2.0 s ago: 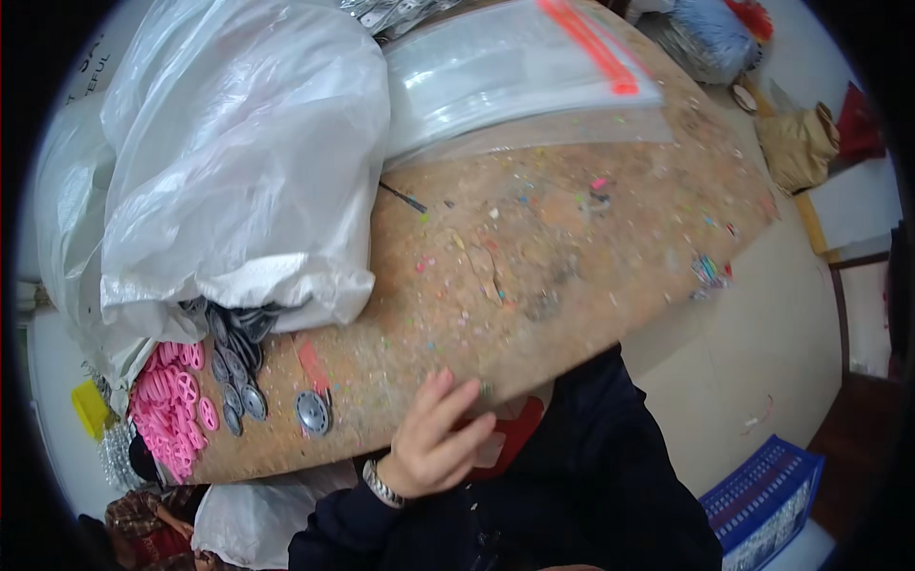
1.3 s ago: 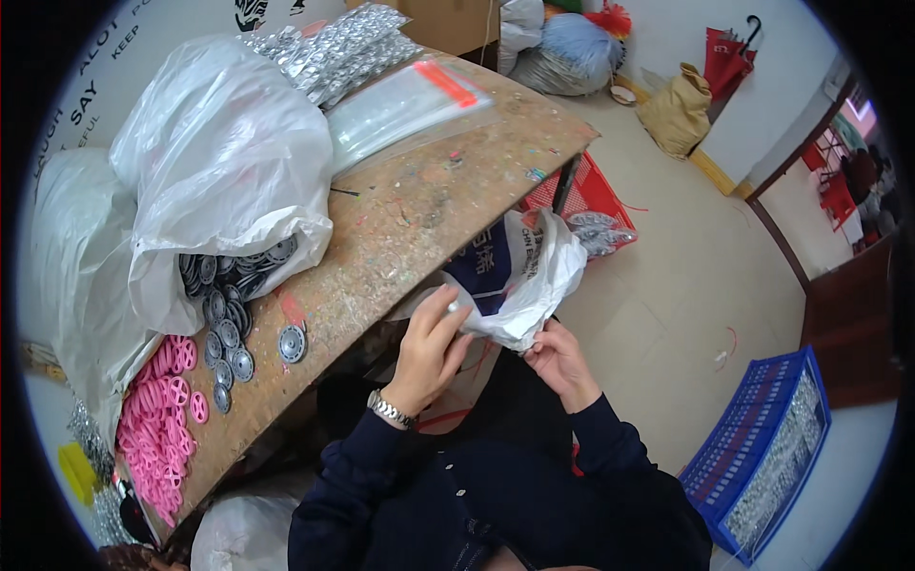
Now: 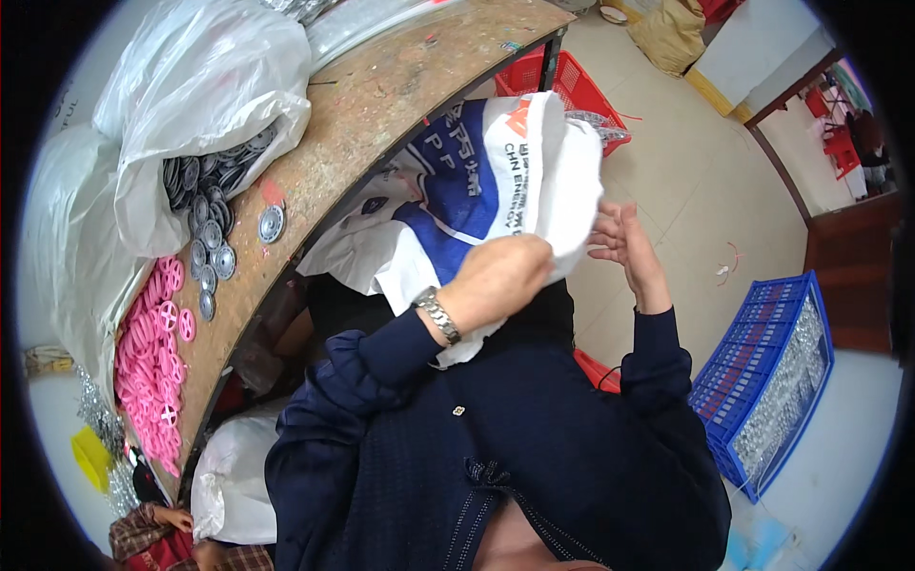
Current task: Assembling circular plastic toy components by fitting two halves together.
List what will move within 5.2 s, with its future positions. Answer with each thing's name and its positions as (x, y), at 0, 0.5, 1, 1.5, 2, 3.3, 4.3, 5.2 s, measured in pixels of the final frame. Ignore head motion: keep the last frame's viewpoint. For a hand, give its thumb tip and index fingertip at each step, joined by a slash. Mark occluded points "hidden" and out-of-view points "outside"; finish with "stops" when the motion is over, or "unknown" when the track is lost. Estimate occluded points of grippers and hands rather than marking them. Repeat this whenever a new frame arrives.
white woven sack with blue print: (472, 200) (557, 210) (615, 231) (481, 195) (478, 201) (542, 189) (477, 206) (458, 203)
left hand: (547, 267)/(534, 266) (579, 309)/(582, 258) (521, 256)/(556, 227) (379, 209)/(390, 193) (377, 208)/(382, 194) (491, 238)/(506, 219) (358, 211)/(349, 202) (368, 214)/(362, 205)
right hand: (615, 206)/(594, 207) (667, 209)/(657, 183) (735, 239)/(708, 201) (561, 194)/(556, 185) (561, 211)/(595, 167) (510, 147)/(508, 131) (473, 143)/(473, 138) (490, 123)/(484, 106)

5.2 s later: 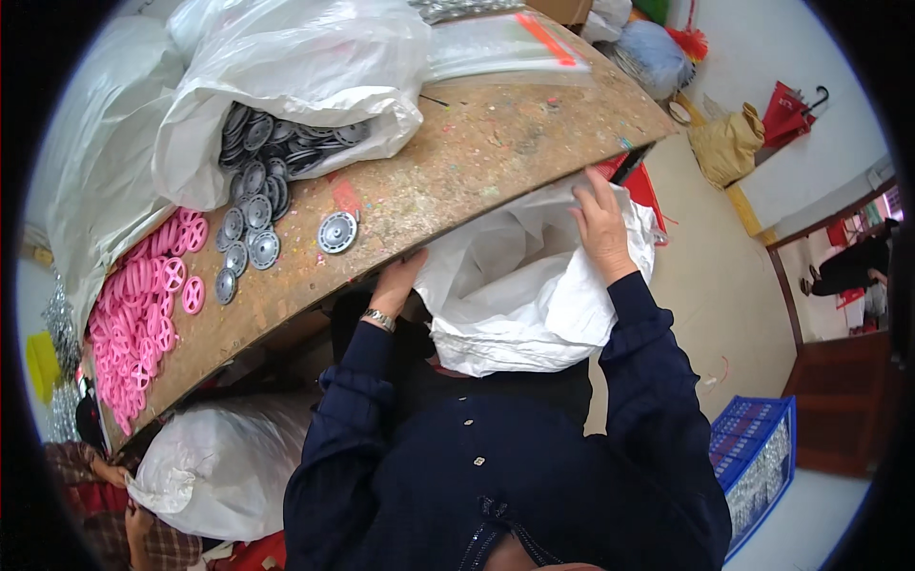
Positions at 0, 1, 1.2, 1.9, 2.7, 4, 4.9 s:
white woven sack with blue print: (529, 278) (499, 295) (486, 305) stops
grey plastic hubcap disc: (337, 233) (337, 233) (337, 233) (344, 210) (351, 256) (376, 302) (389, 307)
pink spoked plastic wheel: (193, 294) (193, 294) (193, 294) (194, 290) (205, 293) (364, 297) (378, 301)
left hand: (423, 251)/(417, 237) (402, 326)/(400, 303) (395, 341)/(396, 322) (204, 292)/(187, 287) (211, 304)/(203, 302) (348, 323)/(358, 294) (370, 321)/(372, 300)
right hand: (575, 206)/(577, 189) (569, 210)/(563, 192) (460, 229)/(445, 206) (353, 219)/(347, 203) (358, 252)/(352, 256) (377, 296)/(373, 275) (402, 290)/(405, 291)

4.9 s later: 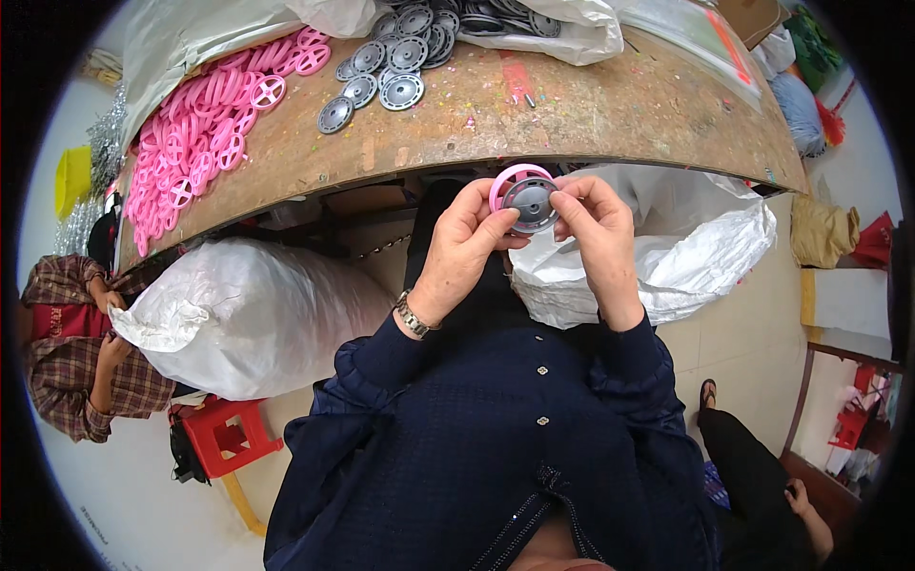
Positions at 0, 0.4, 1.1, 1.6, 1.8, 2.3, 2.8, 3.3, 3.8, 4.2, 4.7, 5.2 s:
grey plastic hubcap disc: (532, 204) (530, 208) (535, 218) (535, 231) (538, 233) (538, 234) (647, 233) hidden hidden hidden hidden hidden
pink spoked plastic wheel: (520, 193) (523, 201) (533, 208) (535, 218) (538, 217) (539, 223) (650, 226) (591, 239) hidden hidden hidden hidden
grey plastic hubcap disc: (402, 91) (402, 91) (402, 91) (402, 91) (402, 91) (402, 91) (402, 91) (404, 86) (416, 105) (416, 115) (414, 119) (429, 106)
left hand: (510, 207)/(515, 188) (515, 214)/(521, 198) (524, 211)/(526, 202) (531, 204)/(531, 205) (541, 221)/(538, 211) (536, 246)/(539, 199) (454, 146)/(446, 118) (425, 99)/(401, 84) (433, 117)/(410, 84) (424, 136)/(397, 87) (353, 85)/(324, 52) (334, 53)/(311, 60)
right hand: (556, 193)/(555, 196) (554, 197)/(555, 195) (546, 213)/(548, 207) (543, 207)/(544, 208) (551, 208)/(548, 210) (551, 234)/(551, 219) (662, 232)/(663, 217) (648, 232)/(656, 208) (478, 127)/(480, 106) (421, 119)/(431, 101) (411, 134)/(426, 97) (425, 116)/(439, 81)

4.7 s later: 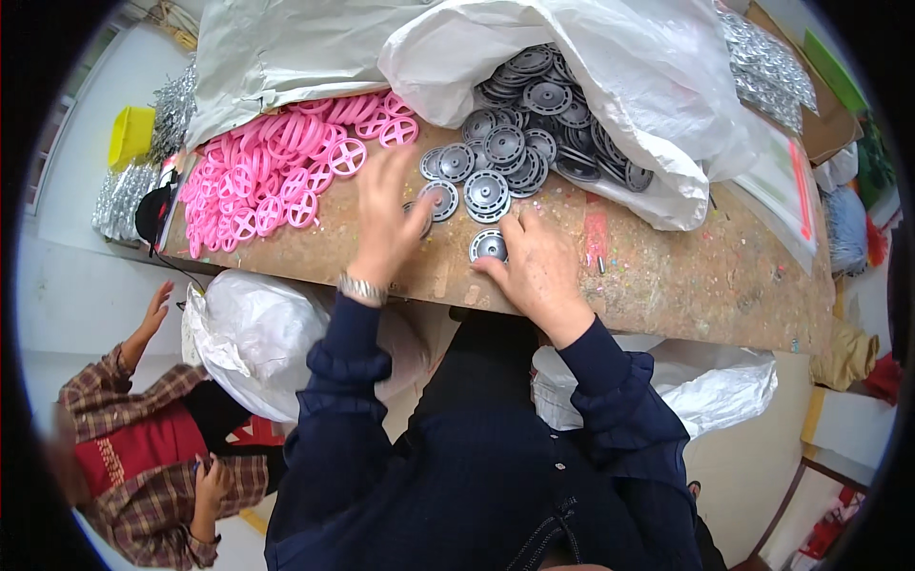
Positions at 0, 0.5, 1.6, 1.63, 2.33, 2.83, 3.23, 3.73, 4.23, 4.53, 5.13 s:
grey plastic hubcap disc: (489, 250) (504, 236) (547, 312) (552, 313) (543, 330) (533, 353) (537, 352) (531, 359) (534, 349) (563, 363) (649, 346)
pink spoked plastic wheel: (397, 133) (402, 118) (499, 299) (502, 299) (529, 326) (536, 336) (541, 337) (534, 347) (538, 337) (567, 351) hidden
left hand: (435, 192)/(411, 149) (419, 124)/(394, 122) (471, 294)/(510, 274) (482, 301)/(509, 277) (523, 333)/(533, 302) (523, 349)/(531, 333) (530, 332)/(539, 327) (530, 338)/(534, 328) (529, 357)/(542, 313) (541, 366)/(549, 316) (346, 163)/(347, 153)
right hand: (482, 262)/(505, 227) (499, 242)/(521, 210) (570, 299)/(555, 288) (572, 300)/(557, 290) (558, 322)/(566, 312) (545, 347)/(545, 329) (551, 336)/(549, 330) (551, 336)/(547, 333) (542, 352)/(544, 328) (575, 364)/(579, 343) (635, 384)/(645, 362)

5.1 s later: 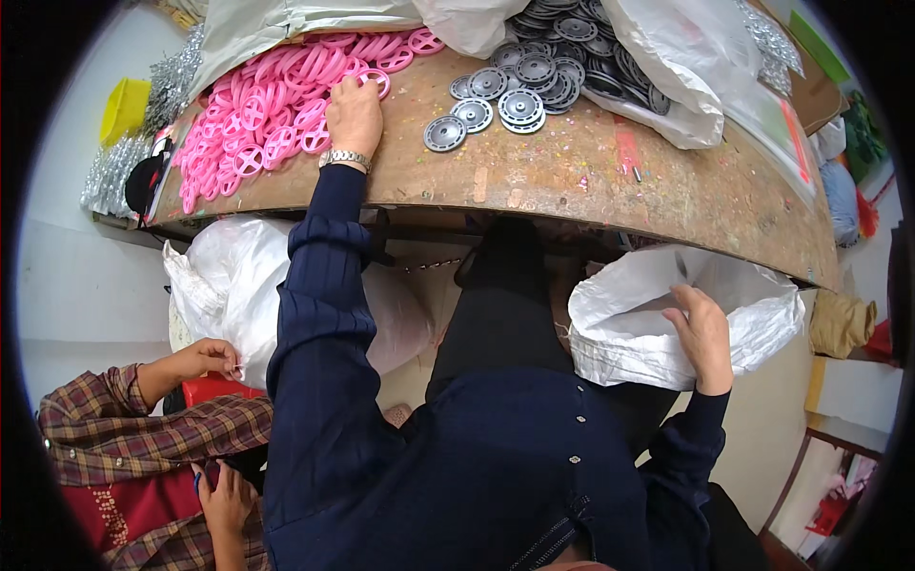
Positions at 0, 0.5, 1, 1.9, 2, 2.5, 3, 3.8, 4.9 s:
grey plastic hubcap disc: (445, 133) (445, 133) (445, 133) (458, 136) (474, 133) (503, 200) (526, 225) (535, 227) (554, 246)
pink spoked plastic wheel: (370, 84) (392, 98) (491, 196) (414, 191) (420, 187) (493, 202) (522, 215) (534, 222) (552, 239)
left hand: (365, 100)/(366, 92) (389, 110)/(387, 105) (466, 195)/(482, 191) (400, 193)/(410, 190) (404, 191)/(413, 187) (484, 205)/(491, 193) (512, 224)/(519, 209) (532, 241)/(530, 203) (547, 267)/(546, 207)
right hand: (669, 312)/(676, 288) (601, 264)/(597, 240) (495, 176)/(490, 164) (458, 130)/(472, 118) (476, 126)/(485, 121) (520, 193)/(531, 181) (541, 228)/(539, 213) (549, 234)/(543, 214) (550, 249)/(553, 233)

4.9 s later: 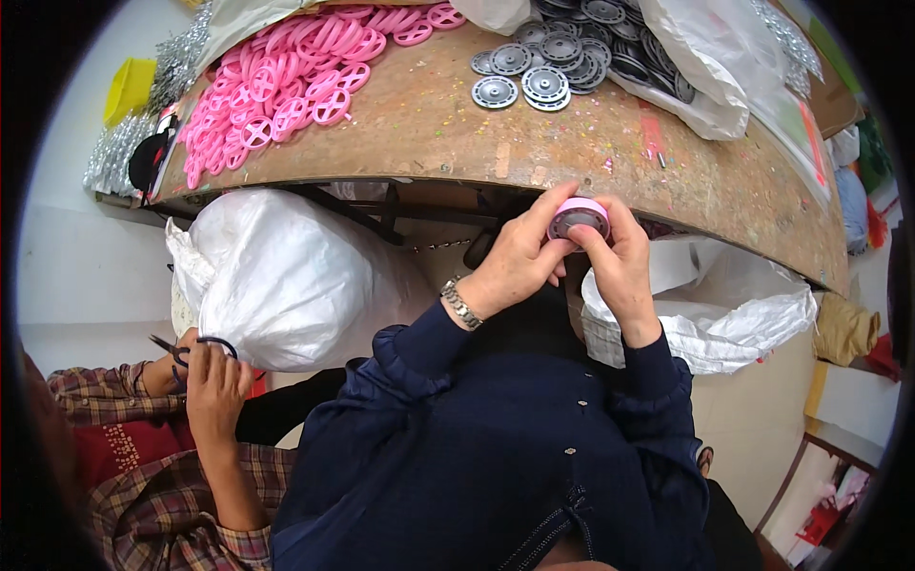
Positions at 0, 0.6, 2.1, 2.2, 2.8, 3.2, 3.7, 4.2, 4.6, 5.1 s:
pink spoked plastic wheel: (579, 217) (680, 308) hidden hidden hidden hidden hidden hidden hidden hidden
pink spoked plastic wheel: (330, 107) (329, 105) (501, 150) (501, 151) (516, 151) (556, 181) (565, 189) (569, 190) (585, 197) (581, 207)
grey plastic hubcap disc: (545, 84) (545, 84) (543, 83) (543, 83) (554, 140) (590, 166) (582, 177) (570, 196) (582, 211) (579, 217)
left hand: (571, 247)/(572, 185) (344, 120)/(333, 109) (486, 150)/(498, 146) (486, 151)/(497, 147) (504, 151)/(511, 145) (530, 185)/(543, 169) (558, 206)/(570, 176) (558, 196)/(568, 183) (571, 209)/(581, 194) (576, 211)/(577, 201)
right hand: (575, 228)/(579, 211) (686, 299)/(695, 284) (538, 96)/(549, 77) (539, 97)/(548, 80) (577, 133)/(580, 136) (614, 165)/(607, 169) (606, 178)/(607, 184) (597, 198)/(592, 183) (597, 209)/(597, 196) (591, 208)/(589, 204)

